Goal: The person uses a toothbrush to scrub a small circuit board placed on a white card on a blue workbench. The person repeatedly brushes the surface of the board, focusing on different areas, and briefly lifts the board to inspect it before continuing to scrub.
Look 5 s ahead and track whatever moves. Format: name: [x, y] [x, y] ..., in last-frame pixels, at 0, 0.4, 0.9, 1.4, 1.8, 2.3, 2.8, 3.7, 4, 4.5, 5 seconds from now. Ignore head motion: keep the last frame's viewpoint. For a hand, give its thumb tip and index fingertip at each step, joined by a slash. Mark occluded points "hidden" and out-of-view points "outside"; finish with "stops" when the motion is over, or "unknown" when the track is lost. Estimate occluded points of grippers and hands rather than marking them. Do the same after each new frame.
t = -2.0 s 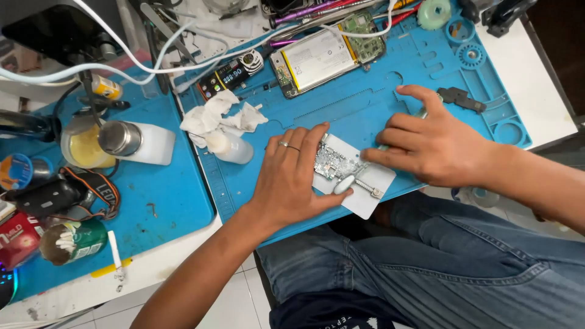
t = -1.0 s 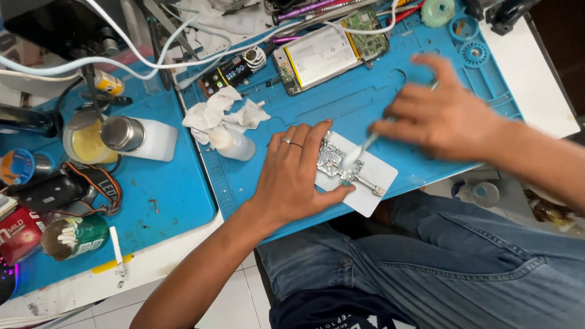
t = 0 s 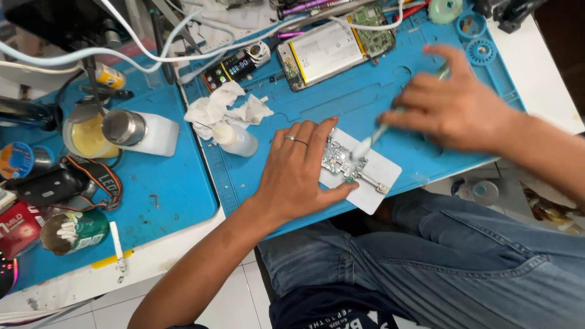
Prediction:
white and green toothbrush: [389, 121] [378, 131] [372, 112] [370, 105] [352, 134] [358, 119] [371, 104] [364, 143] [371, 127] [373, 138] [378, 141]
right hand: [396, 113]/[379, 119] [385, 127]/[364, 133] [394, 98]/[364, 109] [380, 92]/[360, 101] [355, 136]/[342, 136] [356, 124]/[345, 131] [385, 94]/[360, 104] [366, 146]/[351, 147] [379, 124]/[355, 136] [383, 130]/[359, 140] [380, 144]/[365, 144]

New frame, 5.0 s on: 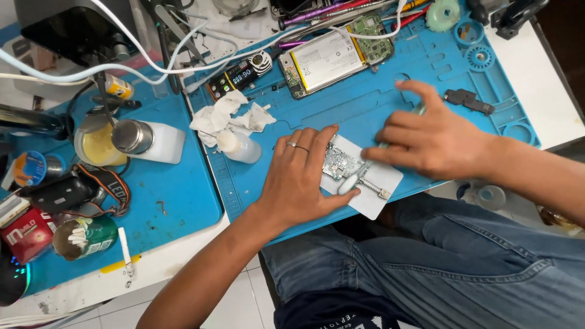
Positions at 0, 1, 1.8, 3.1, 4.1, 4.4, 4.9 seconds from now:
white and green toothbrush: [378, 148] [387, 139] [429, 98] [418, 116] outside [553, 184] [411, 196]
small circuit board clamped on white holder plate: [355, 174] [355, 176] [354, 176] [345, 161] stops
left hand: [360, 191]/[336, 129] [358, 191]/[336, 129] [356, 197]/[340, 153] [356, 174]/[320, 147] [373, 312]/[368, 298] [351, 300]/[342, 293] [328, 197]/[314, 158]
right hand: [381, 151]/[366, 151] [400, 129]/[375, 140] [459, 76]/[420, 90] [427, 130]/[412, 104] outside [550, 218]/[541, 175] [420, 224]/[419, 188]

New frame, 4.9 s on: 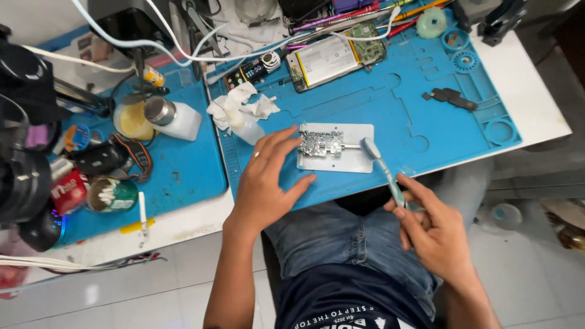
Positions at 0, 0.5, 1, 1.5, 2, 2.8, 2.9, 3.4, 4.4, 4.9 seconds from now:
white and green toothbrush: [393, 185] [381, 174] [355, 177] [357, 166] [349, 168] [345, 178] [360, 159] [353, 170] [342, 181] [347, 174]
left hand: [314, 176]/[302, 140] [334, 159]/[312, 142] [332, 172]/[311, 133] [330, 163]/[305, 131] [326, 162]/[306, 130] [329, 158]/[312, 131] [329, 158]/[312, 132] [328, 160]/[314, 131] [330, 158]/[314, 131] [327, 162]/[323, 128]
right hand: [401, 210]/[401, 177] [386, 197]/[385, 170] [373, 200]/[365, 171] [368, 196]/[357, 167] [365, 190]/[353, 162] [367, 197]/[355, 166] [369, 193]/[359, 161] [365, 196]/[354, 165] [362, 197]/[349, 168] [361, 194]/[348, 164]

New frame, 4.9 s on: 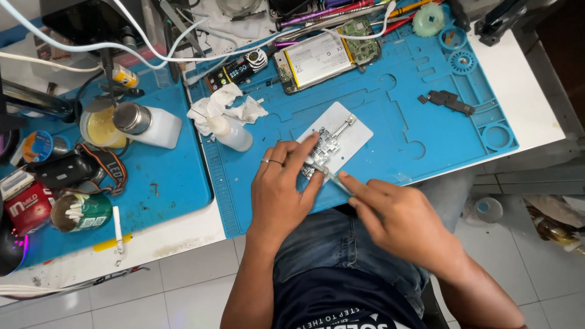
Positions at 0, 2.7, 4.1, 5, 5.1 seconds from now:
white and green toothbrush: [342, 185] [351, 182] [348, 175] [352, 173] [321, 195]
small circuit board clamped on white holder plate: [330, 143] [320, 134] [322, 144] stops
left hand: [319, 170]/[315, 135] [320, 162]/[318, 142] [314, 176]/[288, 130] [312, 174]/[293, 132] [311, 174]/[293, 133]

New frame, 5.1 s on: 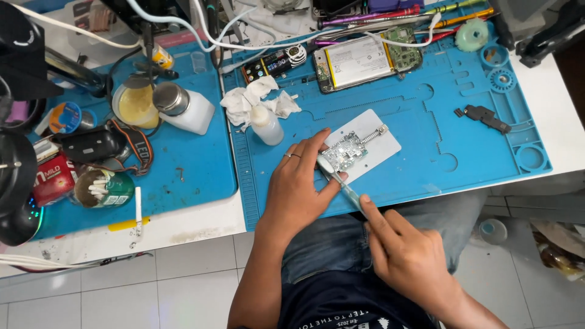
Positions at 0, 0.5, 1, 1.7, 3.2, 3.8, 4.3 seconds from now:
white and green toothbrush: [353, 196] [360, 194] [366, 190] [359, 192] [380, 174] [355, 195] [368, 190]
right hand: [381, 221]/[374, 189] [382, 216]/[376, 187] [384, 211]/[378, 184] [381, 213]/[374, 187] [387, 206]/[381, 177] [375, 216]/[370, 188] [381, 215]/[372, 189]

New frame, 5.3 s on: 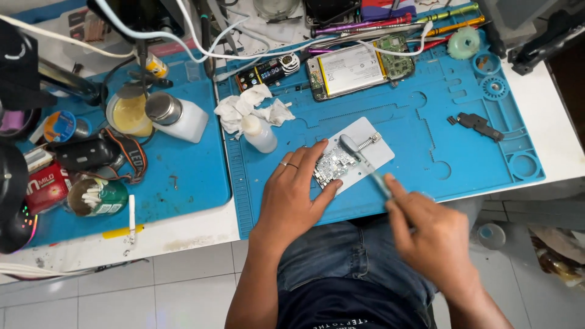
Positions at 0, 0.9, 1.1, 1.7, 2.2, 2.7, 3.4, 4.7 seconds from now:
white and green toothbrush: [379, 181] [352, 205] [355, 201] [368, 201] [356, 203] [366, 194] [359, 198] [372, 190]
right hand: [386, 213]/[380, 183] [373, 228]/[367, 199] [377, 221]/[373, 192] [380, 224]/[378, 194] [375, 226]/[371, 198] [377, 221]/[371, 192] [373, 221]/[367, 194] [378, 218]/[375, 191]

